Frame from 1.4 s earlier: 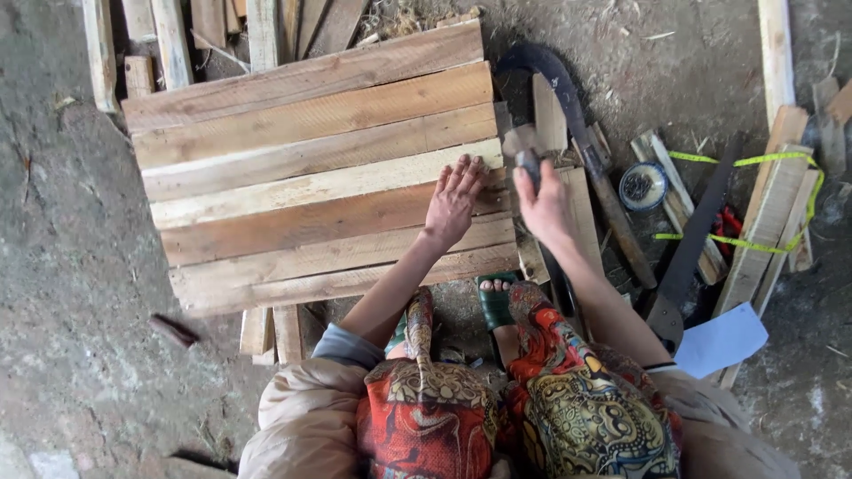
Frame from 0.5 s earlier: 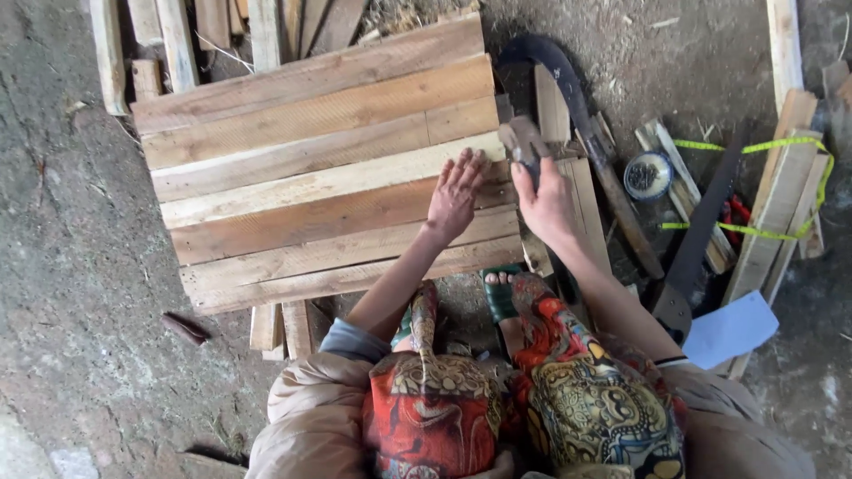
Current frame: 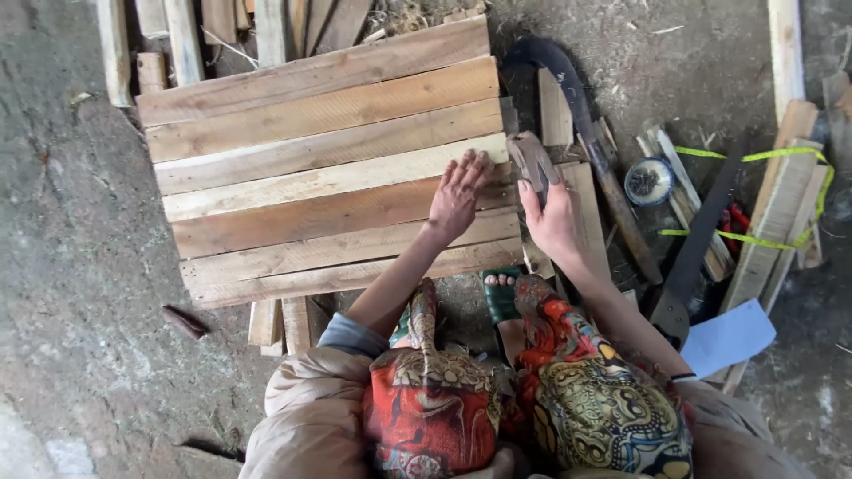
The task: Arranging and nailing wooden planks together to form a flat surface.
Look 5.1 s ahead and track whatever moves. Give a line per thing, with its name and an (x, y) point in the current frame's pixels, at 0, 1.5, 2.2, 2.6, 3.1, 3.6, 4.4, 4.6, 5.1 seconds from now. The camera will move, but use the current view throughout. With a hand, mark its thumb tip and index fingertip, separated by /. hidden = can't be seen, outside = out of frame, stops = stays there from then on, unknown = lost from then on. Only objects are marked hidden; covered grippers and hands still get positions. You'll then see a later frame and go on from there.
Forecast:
hammer with dark handle: (539, 184) (538, 186) (524, 186) (527, 185) (580, 246) (565, 277) hidden hidden hidden
left hand: (465, 197)/(489, 161) (466, 200)/(488, 162) (467, 202)/(485, 164) (468, 204)/(486, 165) (420, 192)/(414, 153) (147, 234)/(133, 233) (164, 209)/(159, 210) (162, 210)/(161, 211) (174, 216)/(158, 212)
right hand: (514, 180)/(526, 176) (521, 170)/(529, 186) (506, 181)/(523, 170) (508, 177)/(527, 176) (568, 242)/(585, 238) (519, 170)/(524, 165) (515, 169)/(516, 147) (516, 169)/(513, 148) (509, 150)/(511, 147)

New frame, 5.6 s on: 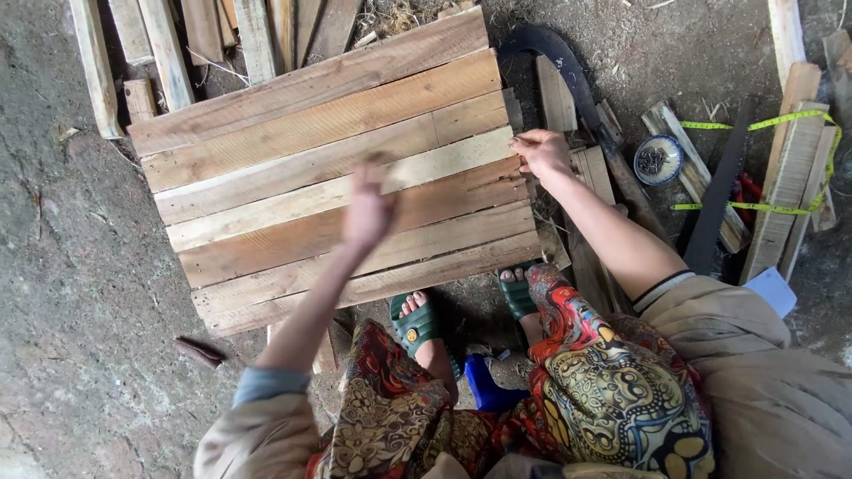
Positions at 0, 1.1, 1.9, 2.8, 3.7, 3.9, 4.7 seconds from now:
hammer with dark handle: hidden (613, 248) (538, 203) (541, 193) (537, 191) (531, 191) (542, 189)
left hand: (380, 198)/(388, 156) (470, 195)/(473, 154) stops
right hand: (511, 140)/(516, 136) (586, 249)/(614, 230) (520, 196)/(531, 200) (527, 180)/(529, 194) (524, 180)/(526, 194) (516, 172)/(516, 186) (527, 174)/(531, 191)

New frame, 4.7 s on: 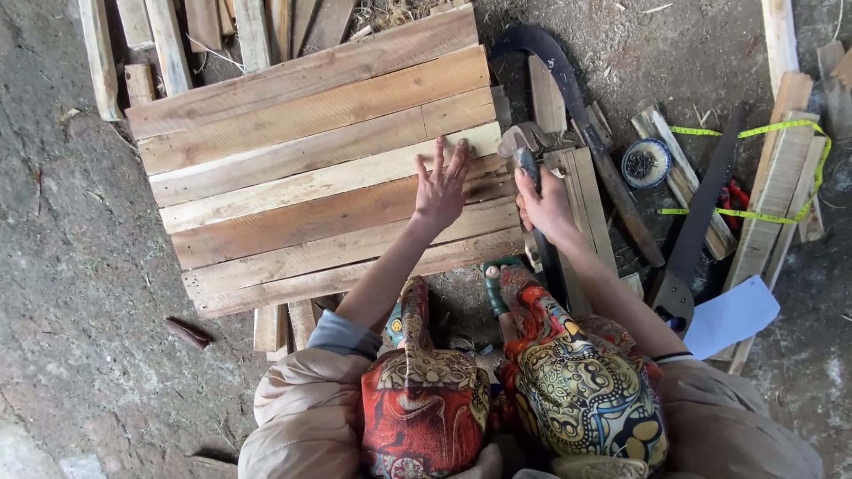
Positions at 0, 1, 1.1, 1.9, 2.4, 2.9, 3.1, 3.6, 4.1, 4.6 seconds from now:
hammer with dark handle: (532, 184) (531, 181) (532, 181) (533, 169) (514, 180) (532, 162) (520, 181) (591, 237) hidden hidden
left hand: (466, 196)/(469, 152) (468, 197)/(470, 151) (468, 197)/(470, 151) (466, 196)/(470, 152) (466, 197)/(467, 155) (466, 197)/(469, 154) (466, 198)/(468, 155) (466, 196)/(471, 152) (459, 201)/(460, 163) (477, 234)/(474, 188)
right hand: (519, 169)/(523, 186) (513, 171)/(525, 179) (511, 171)/(524, 174) (516, 174)/(527, 137) (505, 185)/(509, 145) (517, 174)/(526, 140) (505, 185)/(507, 151) (579, 233)/(591, 205) (527, 146)/(526, 136) (518, 145)/(517, 137)

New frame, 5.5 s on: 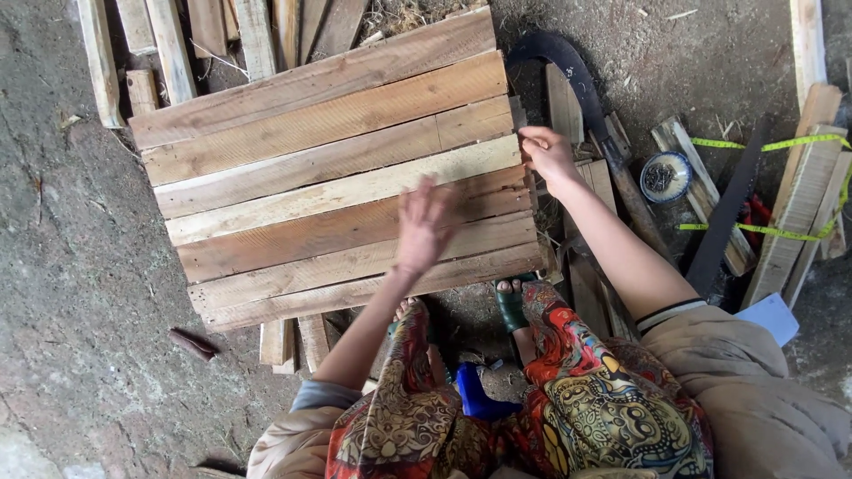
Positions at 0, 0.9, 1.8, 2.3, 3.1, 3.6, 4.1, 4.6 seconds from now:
left hand: (450, 223)/(447, 183) (173, 206)/(171, 209) (174, 204)/(160, 203) (183, 189)/(155, 195) (484, 199)/(478, 143) (483, 207)/(477, 149) (490, 201)/(476, 148) (491, 203)/(478, 148)
right hand: (524, 139)/(523, 130) (513, 125)/(520, 119) (513, 136)/(517, 127) (513, 144)/(518, 135) (508, 139)/(518, 132) (503, 107)/(508, 100) (497, 47)/(503, 14) (489, 52)/(482, 23)

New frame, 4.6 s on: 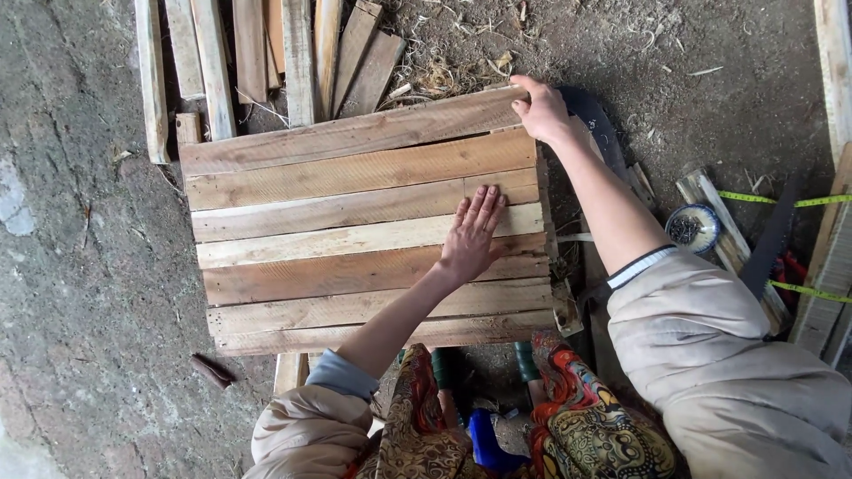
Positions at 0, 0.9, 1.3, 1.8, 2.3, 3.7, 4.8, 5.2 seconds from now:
right hand: (518, 104)/(513, 77) (517, 109)/(527, 72) (514, 108)/(517, 115) (508, 137)/(525, 132) (523, 181)/(539, 153) (670, 233)/(673, 229) (684, 229)/(685, 224) (664, 234)/(675, 232)

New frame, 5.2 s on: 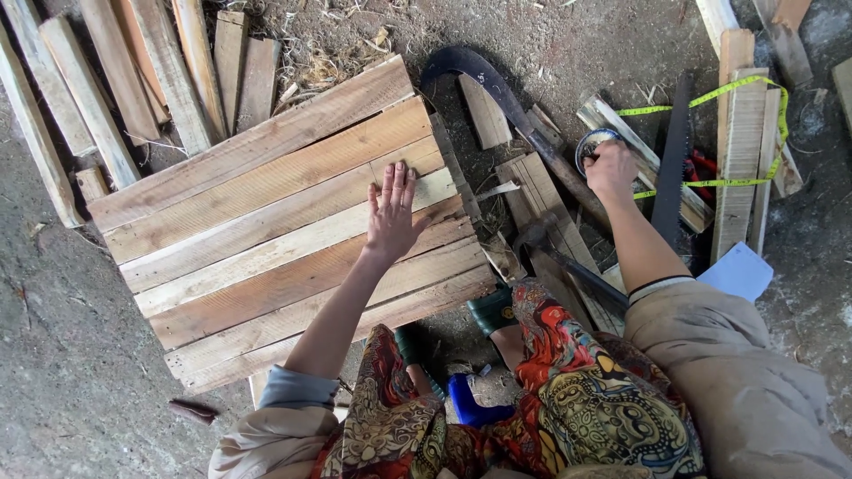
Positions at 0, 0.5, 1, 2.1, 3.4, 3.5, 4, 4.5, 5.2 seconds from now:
small metal nail: hidden hidden (599, 151) (530, 124) (427, 127) (431, 128) (431, 141) (426, 143) (420, 140)
left hand: (430, 221)/(411, 170) (431, 220)/(411, 169) (430, 220)/(410, 170) (432, 219)/(411, 168) (433, 215)/(410, 166) (431, 216)/(410, 166) (412, 198)/(398, 163) (402, 172)/(403, 162) (383, 159)/(380, 150)
right hand: (587, 159)/(597, 154) (602, 151)/(601, 146) (605, 148)/(604, 146) (529, 102)/(529, 97) (431, 111)/(436, 120) (436, 118)/(437, 123) (435, 143)/(435, 145) (429, 142)/(432, 147) (425, 139)/(420, 141)

